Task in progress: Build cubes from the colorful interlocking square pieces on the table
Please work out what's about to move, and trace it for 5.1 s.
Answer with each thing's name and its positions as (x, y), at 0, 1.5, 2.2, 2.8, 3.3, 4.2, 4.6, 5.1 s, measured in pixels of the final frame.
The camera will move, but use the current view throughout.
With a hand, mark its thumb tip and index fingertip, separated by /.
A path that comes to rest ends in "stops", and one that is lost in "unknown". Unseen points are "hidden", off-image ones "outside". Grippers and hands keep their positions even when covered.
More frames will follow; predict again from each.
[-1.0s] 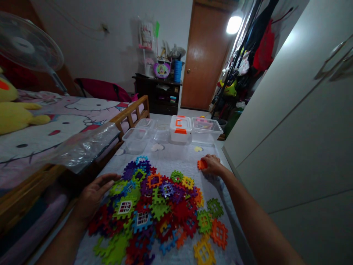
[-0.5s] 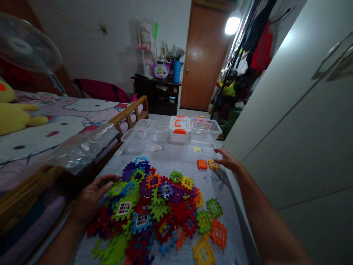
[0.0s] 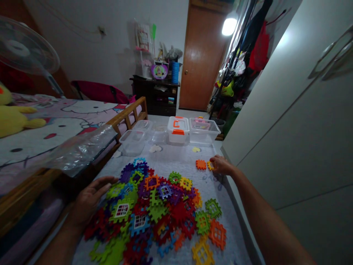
green window square piece: (175, 177) (175, 177) (175, 177) (187, 173) (187, 174) stops
green cutout square piece: hidden hidden hidden (175, 178) (173, 177) (189, 181) stops
yellow window square piece: (186, 183) (188, 186) (196, 198) stops
left hand: (112, 184)/(113, 179) (136, 170)/(137, 163) (133, 180)/(135, 170) (117, 178)/(119, 177) stops
right hand: (215, 171)/(210, 163) (189, 195)/(183, 185) (187, 185)/(176, 178) (192, 169)/(189, 168) (179, 180)/(174, 171) (198, 180)/(190, 177) (191, 181)/(187, 169) (197, 182)/(187, 170)

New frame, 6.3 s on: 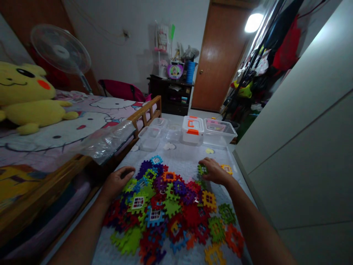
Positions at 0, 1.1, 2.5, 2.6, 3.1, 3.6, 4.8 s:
green cutout square piece: (200, 183) (200, 183) (207, 179) (208, 183) (209, 184) stops
green window square piece: (227, 214) (227, 214) (227, 214) (227, 214) (227, 214) (226, 213) (224, 189)
right hand: (205, 176)/(198, 164) (204, 169)/(202, 157) (214, 179)/(210, 178) (216, 185)/(209, 182) (214, 187)/(209, 180) (231, 209)/(225, 205) (226, 198)/(219, 183)

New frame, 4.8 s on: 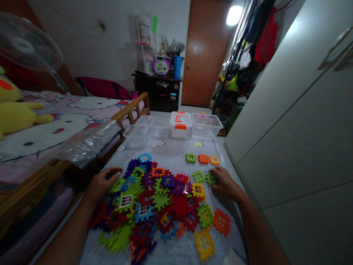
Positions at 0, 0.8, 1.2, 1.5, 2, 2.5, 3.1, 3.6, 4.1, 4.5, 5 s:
green cutout square piece: (199, 177) (198, 178) (201, 171) (191, 157) stops
green window square piece: (211, 178) (199, 175) (200, 169) (191, 155) stops
yellow window square piece: (198, 190) (198, 190) (198, 190) (198, 190) (198, 190) (198, 190) (204, 179) (205, 179) stops
purple window square piece: hidden hidden hidden hidden hidden hidden (193, 184) (193, 183) (198, 176) (193, 179) (193, 179)
right hand: (213, 186)/(207, 173) (203, 184)/(193, 174) (202, 175)/(198, 165) (193, 162)/(191, 153) (191, 163)/(189, 154) (195, 183)/(191, 167) (202, 186)/(201, 175) (197, 192)/(194, 181) (203, 185)/(199, 173) (198, 182)/(197, 171) (206, 184)/(205, 182)

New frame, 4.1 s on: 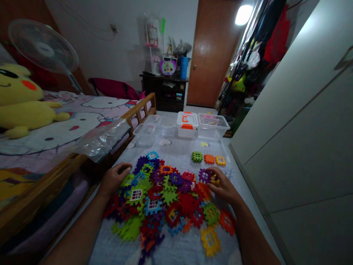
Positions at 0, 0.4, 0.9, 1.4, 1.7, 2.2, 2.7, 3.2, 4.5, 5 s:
yellow window square piece: (215, 180) (215, 180) (215, 180) (215, 180) (215, 180) (215, 180) (215, 180) (215, 180) (215, 178) (222, 159)
yellow cutout square piece: hidden hidden hidden hidden (207, 193) (207, 193) (209, 195) (216, 175) (215, 176) (222, 158)
solid orange square piece: (205, 191) (205, 191) (205, 191) (207, 190) (212, 178) (203, 183) stops
right hand: (209, 184)/(206, 172) (205, 181)/(204, 170) (213, 183)/(211, 181) (212, 187)/(211, 186) (214, 177)/(217, 178) (214, 187)/(213, 185) (215, 193)/(214, 190) (223, 178)/(224, 178) (215, 184)/(213, 175) (223, 164)/(221, 155)

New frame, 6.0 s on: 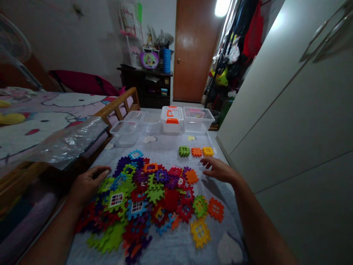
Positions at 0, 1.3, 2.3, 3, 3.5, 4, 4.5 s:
solid orange square piece: (191, 177) (191, 177) (191, 177) (199, 174) (199, 173) (195, 152) (195, 151)
orange window square piece: (216, 209) (215, 209) (211, 187) (201, 172) (200, 171) (196, 150) (195, 150)
right hand: (204, 173)/(200, 162) (217, 210)/(217, 201) (212, 192)/(212, 185) (202, 177)/(198, 169) (202, 178)/(199, 170) (197, 156)/(196, 148) (197, 157)/(193, 149)

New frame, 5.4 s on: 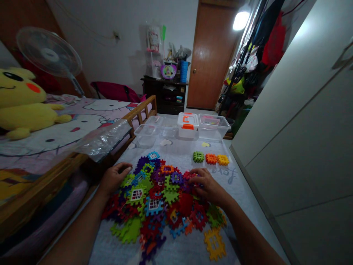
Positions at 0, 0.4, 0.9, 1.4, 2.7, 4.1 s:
dark purple window square piece: (177, 178) (202, 171) (213, 173) (212, 176) (214, 175) (204, 178)
right hand: (196, 188)/(188, 185) (207, 171)/(204, 170) (217, 169)/(214, 169) (211, 186)/(212, 182) (214, 177)/(212, 171) (205, 185)/(201, 172)

